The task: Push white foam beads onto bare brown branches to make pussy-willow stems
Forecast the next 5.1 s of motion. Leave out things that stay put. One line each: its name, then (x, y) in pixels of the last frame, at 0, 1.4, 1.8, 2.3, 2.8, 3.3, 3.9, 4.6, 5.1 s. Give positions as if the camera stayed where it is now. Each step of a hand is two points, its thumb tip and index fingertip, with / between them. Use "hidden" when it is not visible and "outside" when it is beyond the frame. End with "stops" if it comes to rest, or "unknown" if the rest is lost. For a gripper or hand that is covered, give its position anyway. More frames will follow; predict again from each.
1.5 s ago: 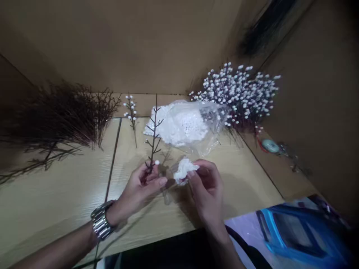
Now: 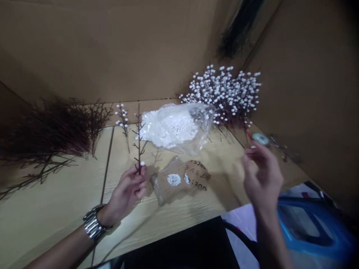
brown branch with side twigs: (139, 148) (146, 148) (148, 146) (159, 149) (159, 147) (160, 149) (162, 151) (164, 155) (163, 154)
left hand: (146, 178)/(143, 175) (142, 168)/(147, 174) (146, 167)/(151, 179) (147, 168)/(156, 174) (148, 169)/(154, 174) (149, 171)/(153, 174) (150, 171)/(154, 177) stops

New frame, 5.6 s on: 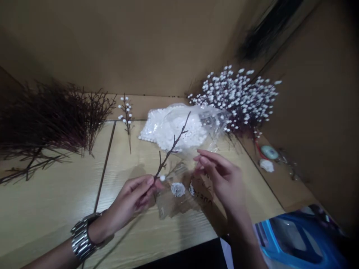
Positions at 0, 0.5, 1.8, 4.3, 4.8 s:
brown branch with side twigs: (168, 154) (168, 151) (178, 160) (158, 184) (154, 187)
white foam bead: (163, 178) (160, 182) (165, 189) (161, 206) (160, 200)
left hand: (154, 178)/(161, 191) (153, 184)/(164, 189) (161, 194)/(169, 194) (166, 188)/(164, 196) (163, 185)/(163, 192)
right hand: (200, 157)/(196, 150) (187, 130)/(183, 132) (199, 125)/(196, 126) unknown

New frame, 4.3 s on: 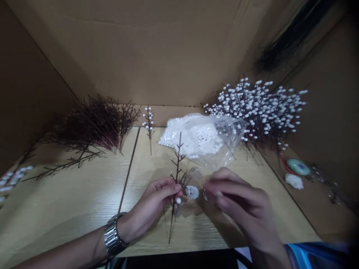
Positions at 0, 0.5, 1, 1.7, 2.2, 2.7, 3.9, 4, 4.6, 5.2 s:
brown branch with side twigs: (176, 181) (172, 184) (170, 183) (169, 182) (171, 183) (182, 196) (186, 206) (185, 205) (178, 193) (175, 189)
white foam bead: (178, 200) (177, 196) (175, 194) (174, 192) (176, 196) (187, 216) (190, 219) (189, 220) (184, 206) hidden
white foam bead: hidden (184, 183) (181, 182) (179, 182) (181, 183) (191, 200) hidden hidden hidden (180, 199)
left hand: (183, 185)/(181, 192) (180, 183)/(180, 190) (178, 182)/(177, 191) (178, 180)/(178, 186) (180, 182)/(181, 190) (192, 201)/(188, 204) (191, 213)/(185, 213) (189, 210)/(183, 213) (182, 194)/(178, 201) (180, 188)/(178, 195)

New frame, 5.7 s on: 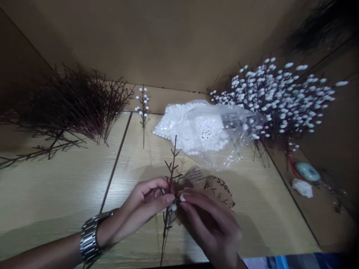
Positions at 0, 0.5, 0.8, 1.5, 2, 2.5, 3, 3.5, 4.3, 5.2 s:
white foam bead: (174, 207) (172, 207) (172, 208) (172, 206) (177, 213) (175, 211) (173, 212) (168, 212) (165, 214) (165, 213)
white foam bead: (182, 198) (181, 198) (179, 196) (177, 196) (181, 202) (180, 199) (179, 200) (178, 199) (175, 202) (176, 202)
white foam bead: hidden hidden hidden hidden hidden hidden hidden (189, 192) (178, 196) (176, 197)
left hand: (175, 196)/(172, 200) (176, 197)/(173, 202) (175, 197)/(171, 204) (176, 197)/(172, 202) (178, 200)/(174, 208) (176, 197)/(173, 203) (176, 198)/(173, 203) (174, 196)/(171, 202) (174, 198)/(170, 204) (173, 198)/(172, 203)
right hand: (185, 206)/(182, 199) (184, 207)/(179, 201) (183, 207)/(177, 202) (182, 207)/(176, 199) (208, 137)/(204, 137) (200, 136)/(197, 141) (219, 132)/(216, 139) (190, 197)/(184, 191) (185, 199)/(173, 196) (184, 198)/(172, 195)

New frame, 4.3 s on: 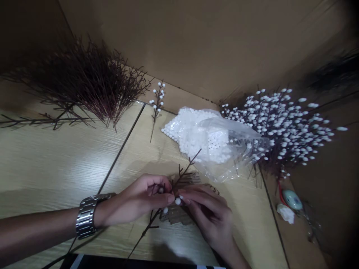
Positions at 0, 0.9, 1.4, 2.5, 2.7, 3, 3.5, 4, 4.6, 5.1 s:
brown branch with side twigs: (169, 194) (169, 195) (171, 195) (188, 224) (184, 220) (188, 220) (187, 213) (186, 215) (187, 209) (184, 204)
white foam bead: (178, 201) (178, 202) (180, 203) (176, 217) (173, 215) (176, 223) (177, 217) (176, 219) (178, 215) (180, 213)
white foam bead: (181, 196) (179, 197) (182, 197) (181, 210) (177, 209) (177, 216) (177, 210) (177, 212) (177, 209) (178, 207)
left hand: (178, 197)/(170, 202) (177, 197)/(173, 201) (179, 198)/(174, 202) (177, 191)/(187, 208) (178, 193)/(184, 211) (181, 213)/(182, 217) (178, 209)/(182, 210) (177, 210)/(181, 212) (176, 209)/(181, 207) (178, 210)/(182, 204)
right hand: (186, 200)/(179, 195) (185, 199)/(177, 194) (191, 204)/(186, 191) (211, 166)/(208, 170) (204, 164)/(202, 167) (201, 164)/(199, 168) (211, 207)/(210, 181) (181, 230)/(185, 193) (186, 221)/(186, 220) (186, 210)/(183, 213)

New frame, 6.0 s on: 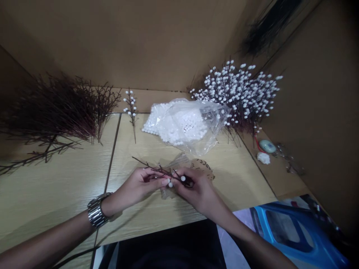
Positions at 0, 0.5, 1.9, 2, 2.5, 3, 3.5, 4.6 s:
brown branch with side twigs: (172, 177) (172, 180) (163, 183) (162, 182) (162, 179) (160, 180) (162, 183) (163, 182)
left hand: (169, 182)/(172, 180) (166, 176)/(168, 177) (166, 178)/(166, 181) (166, 177)/(166, 182) (165, 175)/(164, 181) (164, 175)/(162, 180) (165, 178)/(164, 182) (165, 179)/(165, 182)
right hand: (172, 181)/(174, 185) (166, 182)/(169, 188) (164, 138)/(165, 142) (167, 135)/(169, 139) (191, 131)/(187, 130) (194, 137)/(191, 136) (189, 172)/(182, 170) (187, 174)/(180, 174)

